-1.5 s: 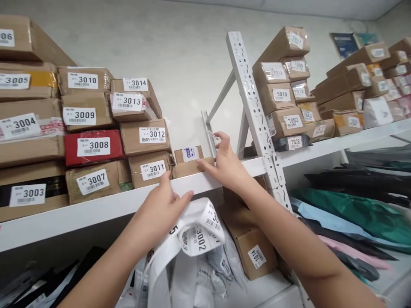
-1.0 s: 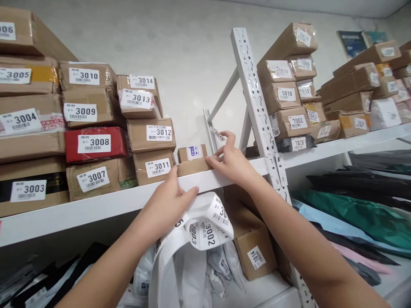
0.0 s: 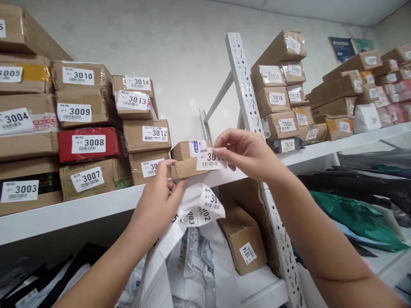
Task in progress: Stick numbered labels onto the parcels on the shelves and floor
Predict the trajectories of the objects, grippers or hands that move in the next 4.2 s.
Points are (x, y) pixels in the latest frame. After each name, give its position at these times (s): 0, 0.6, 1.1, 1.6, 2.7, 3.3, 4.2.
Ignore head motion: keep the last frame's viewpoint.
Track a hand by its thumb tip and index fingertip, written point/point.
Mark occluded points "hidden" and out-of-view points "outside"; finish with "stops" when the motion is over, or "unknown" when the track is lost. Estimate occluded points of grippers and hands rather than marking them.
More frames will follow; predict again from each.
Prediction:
long strip of numbered labels: (189, 218) (189, 216) hidden hidden (148, 218) (168, 252) (184, 263)
white label 3015: (207, 159) (203, 165) (200, 164) (197, 163) stops
white label 3016: (211, 200) (210, 198) hidden hidden (164, 181) (181, 219) (213, 213)
right hand: (214, 150)/(216, 151) (204, 165)/(204, 151) (211, 170)/(202, 161) (208, 171)/(201, 163) (186, 167)/(205, 166) (182, 244)/(181, 211) (217, 228)/(220, 206)

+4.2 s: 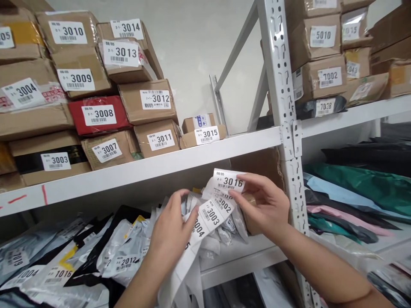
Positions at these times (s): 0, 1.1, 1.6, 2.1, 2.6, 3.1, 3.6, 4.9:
long strip of numbered labels: (202, 222) (193, 188) (203, 170) (202, 160) (196, 179) (227, 253) (243, 281) outside
white label 3016: (229, 182) (220, 92) (219, 96) (204, 116) (194, 119) (198, 120) (198, 120) hidden
white label 3001: hidden (211, 168) (226, 150) (222, 135) (216, 162) (246, 252) hidden outside
left hand: (196, 207)/(192, 196) (195, 152)/(189, 146) (199, 137)/(185, 116) (199, 130)/(190, 111) (191, 142)/(179, 129) (211, 233)/(214, 248) (225, 305)/(234, 293) outside
right hand: (234, 195)/(237, 175) (224, 92)/(217, 95) (216, 95)/(216, 98) (205, 111)/(210, 105) (197, 112)/(199, 112) (238, 267)/(235, 244) (268, 307)/(260, 294) outside/(194, 278)

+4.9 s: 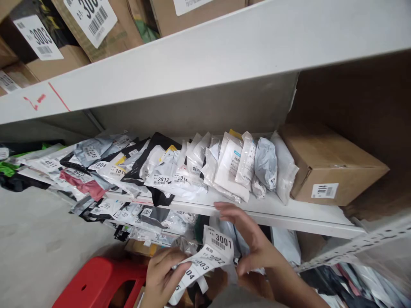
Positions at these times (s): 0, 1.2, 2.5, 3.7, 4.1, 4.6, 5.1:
long strip of numbered labels: (204, 261) (167, 206) hidden (179, 193) (171, 195) (176, 205) (196, 222)
white label 3001: (219, 241) hidden hidden (184, 191) (180, 195) (190, 187) (210, 193)
white label 3002: (213, 258) hidden hidden (173, 191) (167, 195) (181, 195) (201, 206)
white label 3003: (201, 266) hidden hidden hidden hidden (175, 206) (195, 223)
white label 3004: (189, 275) hidden hidden hidden hidden (169, 211) (191, 228)
small translucent white mailer: (192, 157) (180, 155) (177, 154) (188, 160) (178, 148) (186, 155) (186, 155)
small black mailer: hidden (179, 149) (181, 143) (192, 137) (185, 137) hidden hidden
small white plastic mailer: hidden (191, 147) (193, 141) (204, 138) (197, 152) stops
left hand: (187, 261)/(188, 264) (162, 202)/(159, 203) unknown
right hand: (238, 282)/(221, 221) (186, 173)/(180, 166) (191, 173)/(185, 165) (203, 163)/(199, 163) (182, 176)/(180, 173) (188, 195)/(192, 181) (205, 201)/(208, 190)

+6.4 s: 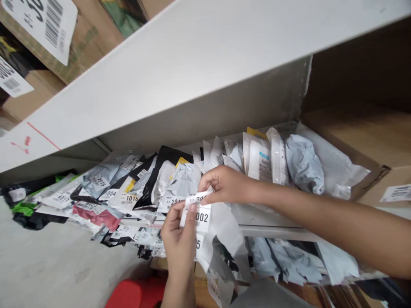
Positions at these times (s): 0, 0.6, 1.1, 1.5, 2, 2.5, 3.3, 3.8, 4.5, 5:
long strip of numbered labels: (204, 233) (203, 243) (196, 230) (200, 237) (189, 272) (194, 240) (200, 218) (198, 212) (197, 220) (184, 235)
white label 3001: (199, 200) (196, 213) (205, 186) (206, 185) (205, 185) (206, 189) hidden hidden hidden hidden
white label 3002: (198, 218) (201, 228) (201, 201) (202, 201) (200, 239) (202, 206) (202, 193) (203, 187) (201, 178) (205, 180)
white label 3003: hidden hidden hidden hidden (187, 267) (195, 221) (197, 208) (198, 201) (195, 206) (193, 211)
small translucent white mailer: (200, 164) (200, 164) (210, 175) (211, 170) (210, 174) (206, 183) hidden hidden hidden hidden
small black mailer: hidden hidden hidden hidden hidden hidden (220, 167) (218, 181) (215, 185) (215, 184)
small white plastic mailer: (211, 156) (211, 156) (217, 157) (217, 157) (217, 159) (222, 182) (228, 177) (227, 180) (224, 186) (224, 186)
left hand: (194, 204)/(191, 203) (196, 214)/(198, 221) (201, 182)/(195, 191) (201, 188)/(195, 200) (201, 226)/(190, 244) (201, 196)/(194, 206) (215, 175)/(212, 177) (203, 179)/(200, 185) (204, 178)/(190, 185) (197, 199)/(187, 213)
right hand: (204, 204)/(201, 198) (212, 216)/(203, 211) (223, 188)/(212, 183) (223, 197)/(213, 195) (221, 204)/(200, 190) (206, 172)/(204, 173) (220, 164)/(218, 159) (223, 169)/(210, 172) (206, 179)/(207, 176) (209, 182)/(206, 170)

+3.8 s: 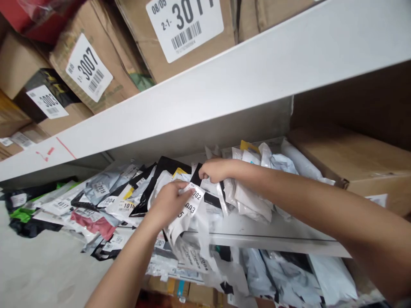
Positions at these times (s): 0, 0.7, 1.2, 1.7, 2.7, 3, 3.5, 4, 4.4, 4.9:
long strip of numbered labels: (189, 218) (188, 227) (174, 239) (213, 249) (217, 243) (224, 246) (223, 242) (213, 245) (222, 250) (221, 241)
white label 3003: (189, 208) (186, 213) (184, 217) (220, 224) (212, 203) (214, 200) (213, 199) (207, 207) (203, 191) (206, 195)
white label 3004: hidden hidden hidden (211, 242) (212, 221) (216, 216) (216, 215) (210, 226) (225, 229) (219, 217)
small black mailer: (209, 190) (206, 193) (206, 193) (198, 192) (198, 191) (198, 191) (198, 191) (198, 191) hidden hidden
small white plastic mailer: (220, 190) (217, 196) (217, 195) (207, 187) (209, 182) (208, 179) (206, 179) (204, 178) (205, 176) (202, 178)
left hand: (195, 188)/(193, 194) (198, 187)/(184, 194) (188, 205)/(179, 219) (219, 222)/(221, 226) (210, 203)/(209, 213) (212, 199)/(211, 212) (210, 199)/(209, 211) (205, 219)/(203, 239) (217, 211)/(217, 223) (210, 204)/(210, 218)
right hand: (215, 179)/(203, 181) (199, 188)/(201, 186) (202, 191)/(200, 180) (210, 189)/(198, 179) (210, 185)/(210, 188) (214, 198)/(211, 193) (215, 196)/(212, 193) (213, 201)/(212, 199) (210, 190)/(210, 190) (211, 194)/(211, 192)

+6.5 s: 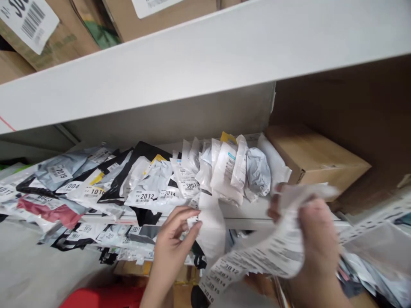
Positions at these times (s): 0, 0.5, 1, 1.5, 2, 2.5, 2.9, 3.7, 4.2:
long strip of numbered labels: (247, 248) (231, 266) (182, 234) (175, 215) (169, 216) (167, 210) (172, 204) (168, 209) (169, 207)
white label 3004: hidden hidden hidden (194, 207) (182, 204) (174, 187) (185, 179) (185, 177) hidden
left hand: (198, 224)/(199, 215) (185, 240)/(200, 233) (179, 176)/(183, 164) (179, 164)/(185, 168) (181, 176)/(187, 179) (173, 182)/(183, 180) (184, 179)/(182, 178) (179, 161)/(188, 160) (179, 177)/(182, 180)

